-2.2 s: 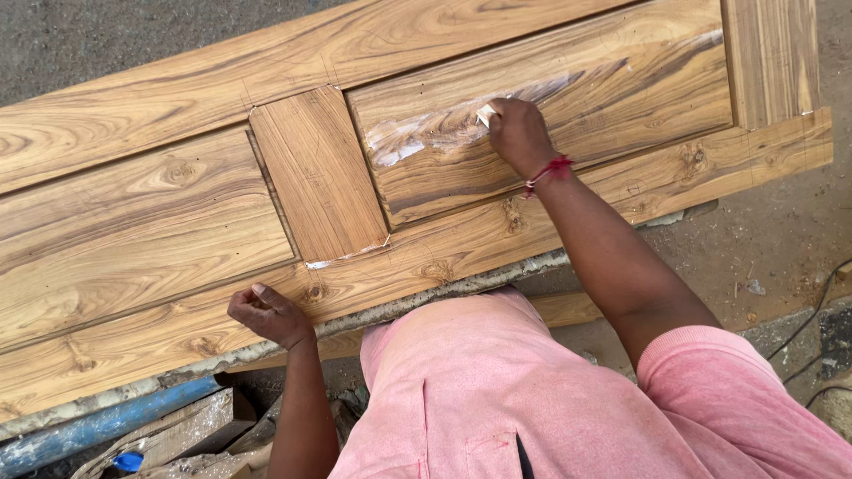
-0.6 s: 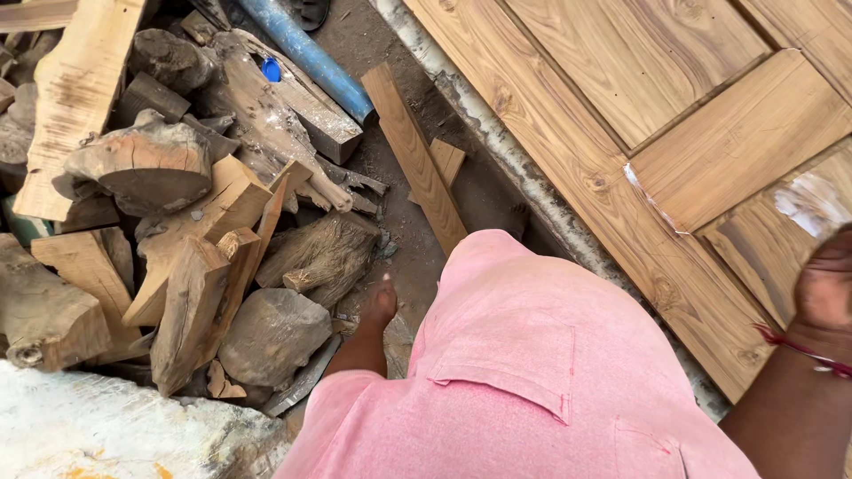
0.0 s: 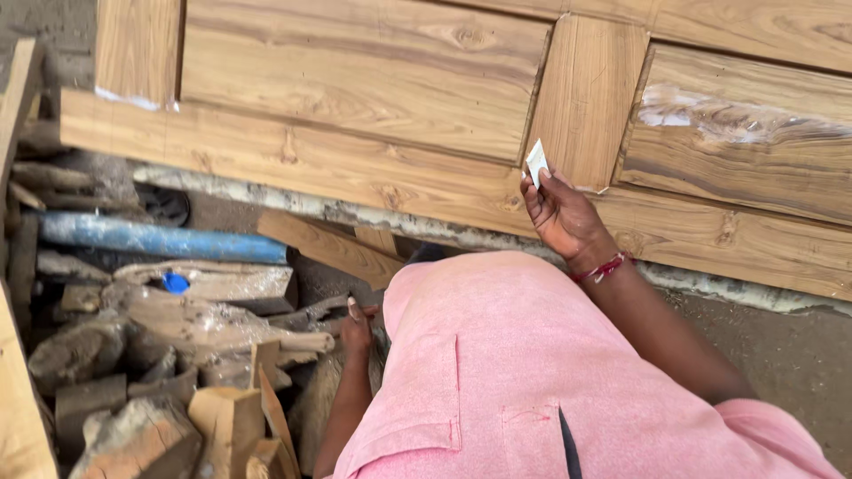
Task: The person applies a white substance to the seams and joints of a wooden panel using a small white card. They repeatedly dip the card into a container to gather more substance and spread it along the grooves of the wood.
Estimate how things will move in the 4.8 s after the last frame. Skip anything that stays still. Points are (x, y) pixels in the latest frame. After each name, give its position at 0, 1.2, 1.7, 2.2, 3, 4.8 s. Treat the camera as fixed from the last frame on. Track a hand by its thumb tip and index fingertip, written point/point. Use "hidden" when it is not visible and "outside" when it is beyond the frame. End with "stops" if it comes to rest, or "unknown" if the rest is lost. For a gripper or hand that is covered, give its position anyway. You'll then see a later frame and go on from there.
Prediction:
small white card: (537, 162) (632, 233) (709, 299) (812, 339) outside hidden
left hand: (348, 298)/(374, 308) (341, 256)/(328, 275) (524, 185)/(509, 172) (680, 161)/(669, 98) (747, 186)/(748, 129) (333, 325)/(331, 329)
right hand: (545, 174)/(534, 159) (630, 244)/(627, 234) (699, 310)/(696, 300) (807, 351)/(804, 339) outside unknown

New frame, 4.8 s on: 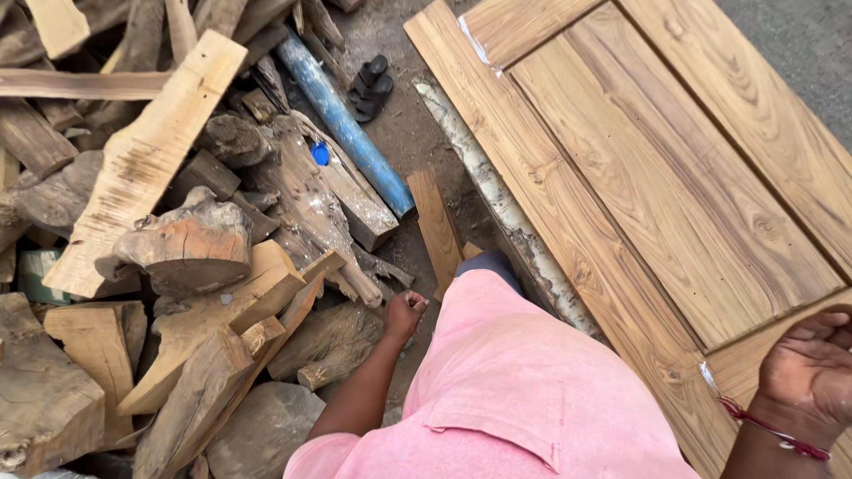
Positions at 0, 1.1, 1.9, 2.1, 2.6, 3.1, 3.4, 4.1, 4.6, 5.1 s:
small white card: hidden (594, 115) (583, 18) (563, 29) (566, 37) (595, 59) (619, 92) (582, 64) (592, 103) (603, 74)
left hand: (426, 303)/(420, 303) outside outside/(449, 10) outside/(449, 8) outside/(451, 12) outside/(449, 17) outside/(453, 17) outside/(447, 8) outside outside

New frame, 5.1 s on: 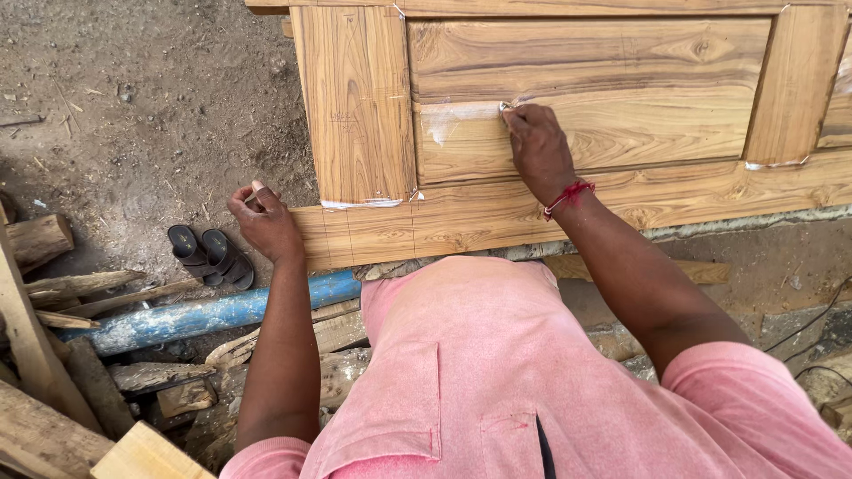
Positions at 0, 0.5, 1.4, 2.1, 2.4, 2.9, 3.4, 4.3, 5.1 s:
small white card: (506, 108) (560, 105) (441, 176) (556, 180) (580, 201) (394, 255) (377, 272) (406, 258) (327, 220)
left hand: (257, 185)/(253, 192) (259, 184)/(255, 194) (246, 196)/(267, 211) (572, 198)/(560, 214) (594, 213)/(579, 229) (410, 262)/(422, 279) (391, 276)/(403, 295) (428, 270)/(437, 267) (368, 359)/(403, 347)
right hand: (517, 130)/(511, 117) (547, 114)/(549, 105) (450, 176)/(445, 170) (576, 188)/(578, 160) (592, 204)/(583, 195) (463, 116)/(433, 119) (448, 102)/(427, 106) (461, 167)/(442, 164) (341, 208)/(331, 217)

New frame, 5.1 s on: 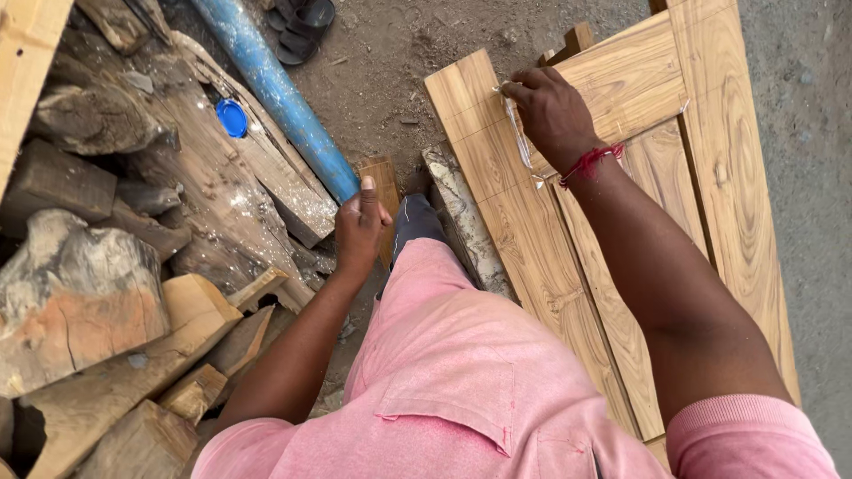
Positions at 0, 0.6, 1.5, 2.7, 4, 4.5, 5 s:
small white card: (503, 88) (536, 176) (507, 116) (478, 89) outside outside outside
left hand: (372, 182)/(384, 219) (396, 173)/(412, 213) (381, 170)/(402, 208) (378, 165)/(390, 188) (591, 429)/(615, 429) (591, 440)/(617, 437) (581, 436)/(617, 440)
right hand: (522, 98)/(506, 92) (553, 177)/(536, 172) (527, 128)/(506, 116) (502, 107)/(480, 92) outside outside outside

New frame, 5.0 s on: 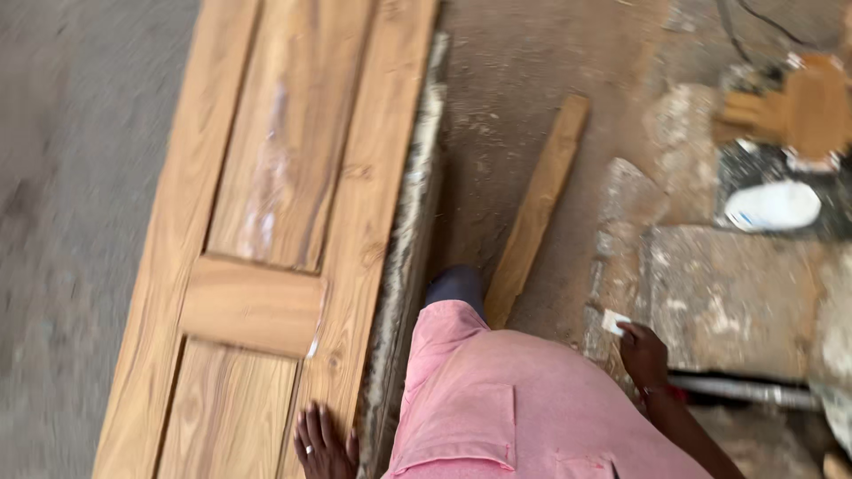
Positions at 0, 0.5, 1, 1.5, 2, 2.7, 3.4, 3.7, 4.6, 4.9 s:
small white card: (615, 322) (645, 292) (668, 325) (732, 280) (813, 198) (802, 210) (748, 231) (672, 173) (335, 282) (261, 357)
short flat wooden stick: hidden (805, 167) (805, 167) (773, 179) (776, 170) (772, 172) (769, 181) hidden hidden hidden
left hand: (354, 423)/(322, 403) (425, 263)/(415, 256) (784, 121)/(743, 126) (763, 177)/(736, 176) (741, 169)/(732, 179) (748, 169)/(737, 180) (657, 186)/(646, 188) (506, 223)/(499, 231) outside/(559, 465) outside/(500, 478)
right hand: (624, 329)/(619, 319) (648, 299)/(648, 291) (677, 332)/(673, 326) (738, 286)/(736, 285) (814, 203)/(818, 202) (803, 209)/(800, 208) (753, 237)/(747, 236) (685, 182)/(680, 173) (342, 276)/(333, 272) (270, 352)/(259, 351)

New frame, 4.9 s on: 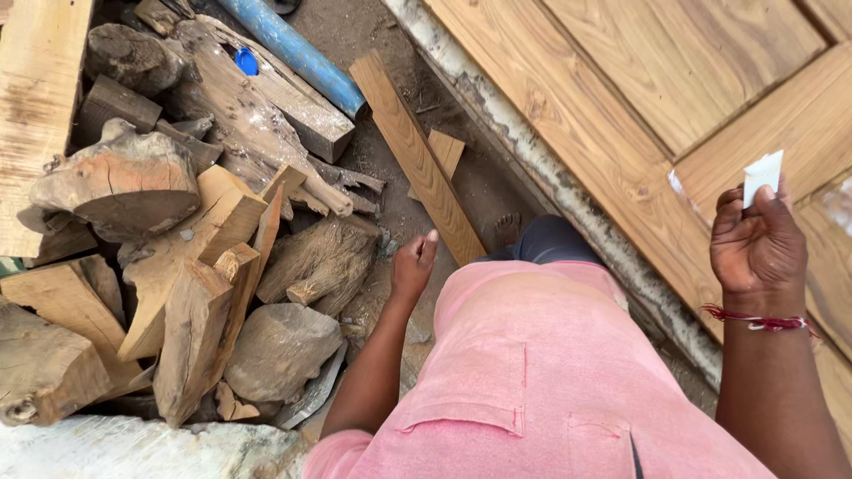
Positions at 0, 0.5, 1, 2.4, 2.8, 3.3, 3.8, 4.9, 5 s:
small white card: (763, 177) (740, 112) (710, 12) outside outside outside outside outside outside
left hand: (434, 235)/(429, 254) (414, 153)/(418, 174) (354, 76)/(366, 111) outside outside outside outside outside outside
right hand: (760, 194)/(767, 177) (739, 117)/(741, 108) (714, 24)/(710, 17) outside outside outside outside outside outside

